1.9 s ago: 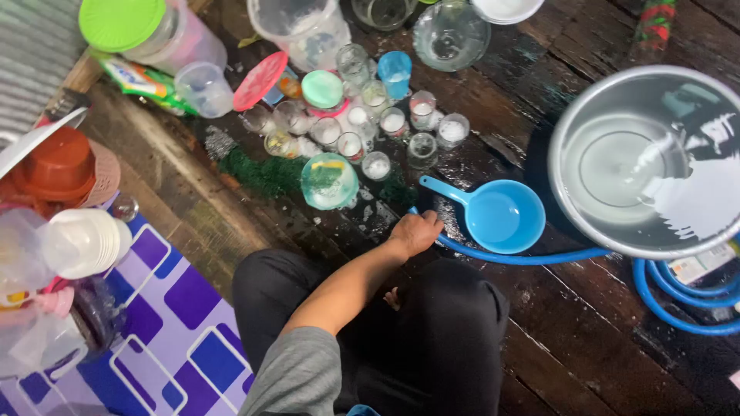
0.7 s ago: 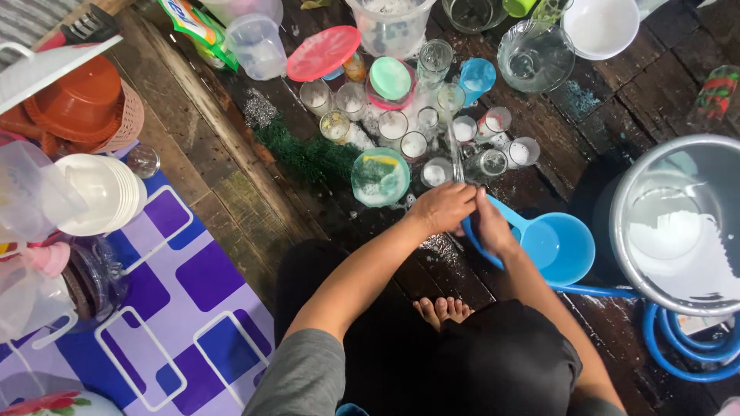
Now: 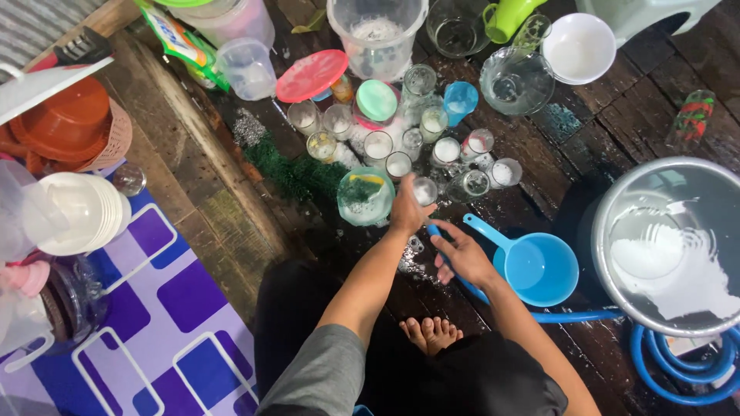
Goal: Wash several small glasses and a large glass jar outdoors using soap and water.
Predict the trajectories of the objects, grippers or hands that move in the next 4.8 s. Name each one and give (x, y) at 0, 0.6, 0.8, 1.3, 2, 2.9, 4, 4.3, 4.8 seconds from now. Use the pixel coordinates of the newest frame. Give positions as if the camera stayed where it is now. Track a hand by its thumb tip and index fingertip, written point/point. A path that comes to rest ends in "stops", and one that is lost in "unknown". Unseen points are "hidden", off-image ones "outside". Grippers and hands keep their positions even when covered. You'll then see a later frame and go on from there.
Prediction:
blue water hose: (474, 289) (490, 260) (466, 242) (477, 233) (478, 232) (473, 229) (492, 224) (487, 223) (494, 223)
small clear glass: (424, 191) (420, 161) (406, 126) (425, 193) hidden (405, 149) (439, 170) (438, 170) (434, 160)
green soap bowl with sponge: (365, 196) (365, 196) (365, 196) (365, 196) (331, 195) (321, 174) stops
left hand: (435, 206)/(412, 175) (443, 177)/(418, 149) (427, 143)/(409, 126) (438, 195)/(414, 180) (369, 225)/(370, 202) (421, 139)/(404, 137) (439, 187)/(430, 149) (441, 190)/(432, 149) (450, 172)/(435, 148)
right hand: (435, 240)/(431, 223) (450, 192)/(445, 184) (421, 169)/(422, 160) (444, 152)/(449, 146) (438, 157)/(440, 149) (422, 185)/(418, 180) (456, 174)/(455, 174) (444, 172)/(442, 169) (452, 169)/(452, 164)

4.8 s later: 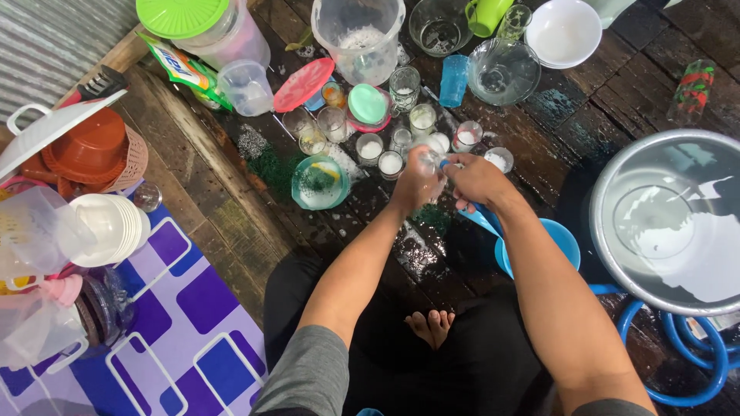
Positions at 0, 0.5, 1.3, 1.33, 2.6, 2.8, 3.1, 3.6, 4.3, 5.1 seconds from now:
small clear glass: (425, 161) (427, 158) (417, 176) (416, 176) (376, 222) (290, 214) (152, 219) (115, 205) (154, 200) (154, 200)
small glass with red and green print: (391, 165) (391, 165) (391, 165) (391, 165) (391, 165) (391, 165) (391, 165) (391, 165) (400, 167) (412, 197)
left hand: (445, 171)/(429, 148) (430, 142)/(429, 147) (429, 199)/(420, 178) (428, 198)/(420, 176) (400, 226)/(381, 214) (329, 199)/(309, 183) (207, 195)/(182, 191) (183, 204)/(141, 190) (408, 181)/(398, 170) (408, 177)/(415, 179)
right hand: (446, 168)/(446, 163) (450, 169)/(451, 166) (435, 193)/(434, 194) (434, 194)/(433, 195) (434, 187)/(437, 188) (436, 188)/(437, 190) (437, 190)/(438, 191) (435, 191)/(437, 189) (434, 192)/(435, 188) (431, 194)/(431, 194)

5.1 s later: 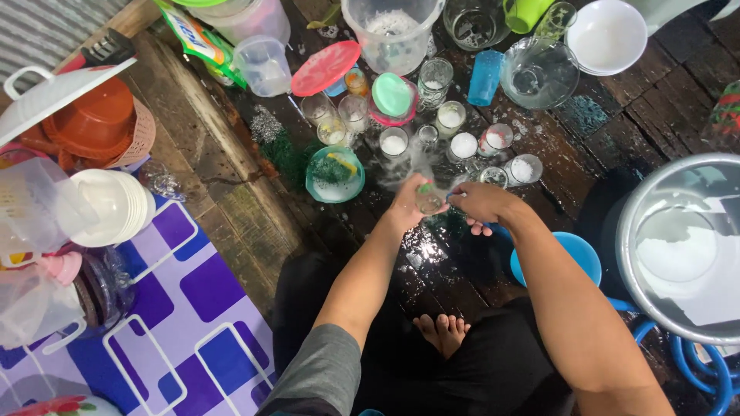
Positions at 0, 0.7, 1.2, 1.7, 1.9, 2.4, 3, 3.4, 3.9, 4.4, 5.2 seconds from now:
small glass with red and green print: (429, 199) (431, 182) (424, 189) (408, 185) (408, 181) (420, 182) (422, 198) (430, 190) (432, 190) (415, 219) (231, 165)
left hand: (427, 178)/(434, 180) (433, 199)/(432, 194) (426, 200)/(420, 196) (411, 195)/(412, 193) (419, 195)/(418, 188) (439, 195)/(422, 167) (420, 176)/(426, 180) (436, 179)/(436, 178) (441, 208)/(435, 173) (430, 200)/(428, 207) (260, 163)/(229, 147)

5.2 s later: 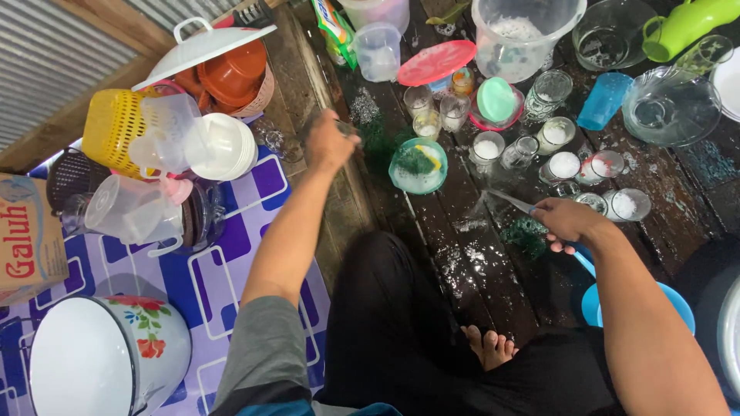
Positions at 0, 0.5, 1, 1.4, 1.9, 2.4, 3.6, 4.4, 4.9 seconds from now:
blue water hose: (584, 251) (583, 255) (581, 256) (580, 252) (572, 253) (574, 251) (573, 248) (574, 243) (581, 196)
small glass with red and green print: (338, 132) (296, 122) (309, 131) stops
small clear glass: (486, 149) (486, 149) (486, 149) (502, 169) (501, 197) (503, 191) (510, 198) (528, 192) (557, 184)
left hand: (357, 137)/(334, 117) (324, 131)/(299, 110) (461, 164)/(454, 134) (501, 184)/(496, 152) (510, 180)/(506, 182) (515, 196)/(507, 174) (513, 177)/(521, 196) (524, 210)/(528, 171) (556, 205)/(555, 161)
right hand: (533, 212)/(532, 213) (537, 212)/(535, 211) (540, 206)/(541, 203) (535, 202)/(536, 194) (527, 208)/(522, 204) (530, 207)/(527, 202) (529, 210)/(526, 209) (550, 199)/(548, 196) (574, 195)/(578, 192)

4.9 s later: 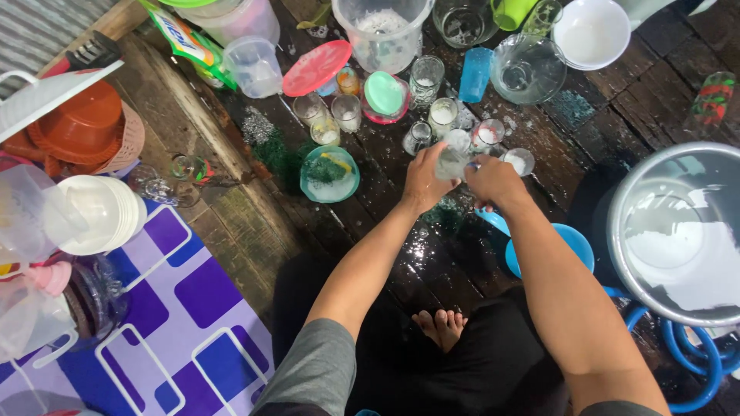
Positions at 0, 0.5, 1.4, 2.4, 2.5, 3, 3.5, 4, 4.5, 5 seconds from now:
blue water hose: (474, 169) (474, 161) (479, 160) (478, 160) (477, 160) (478, 161) (479, 166) (476, 165) (474, 165) (490, 219)
small clear glass: (451, 163) (453, 150) (466, 135) (337, 141) (319, 160) (209, 197) stops
small glass with yellow print: (325, 131) (325, 131) (325, 131) (325, 131) (325, 131) (325, 131) (325, 131) (326, 122) (319, 117) (414, 165)
left hand: (457, 182)/(445, 142) (457, 153)/(452, 135) (466, 155)/(455, 117) (356, 155)/(329, 139) (334, 164)/(312, 151) (229, 187)/(227, 181) (233, 190)/(225, 175) (351, 139)/(313, 124) (340, 130)/(307, 118) (426, 173)/(401, 150)
right hand: (467, 170)/(471, 165) (467, 161)/(470, 157) (475, 159)/(478, 154) (469, 164)/(474, 156) (467, 164)/(473, 157) (467, 165)/(475, 156) (471, 169)/(477, 161) (467, 168)/(473, 161) (466, 168)/(471, 161) (443, 183)/(444, 179)

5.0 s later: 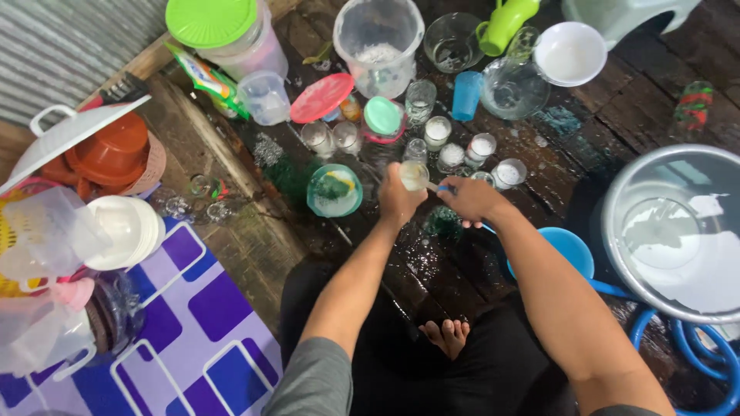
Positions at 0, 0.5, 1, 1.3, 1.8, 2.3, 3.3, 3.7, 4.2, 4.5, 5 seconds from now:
blue water hose: (486, 225) (441, 196) (442, 196) (441, 196) (445, 194) (440, 198) (451, 186) (443, 195) (444, 193) (441, 198) (445, 193)
small glass with yellow print: (413, 177) (418, 196) (417, 189) (419, 184) (427, 192) (412, 186) (429, 189) stops
left hand: (425, 185)/(400, 163) (414, 173)/(424, 185) (429, 186)/(426, 186) (431, 201)/(419, 179) (432, 210)/(419, 177) (425, 187)/(426, 190) (438, 209)/(419, 172) stops

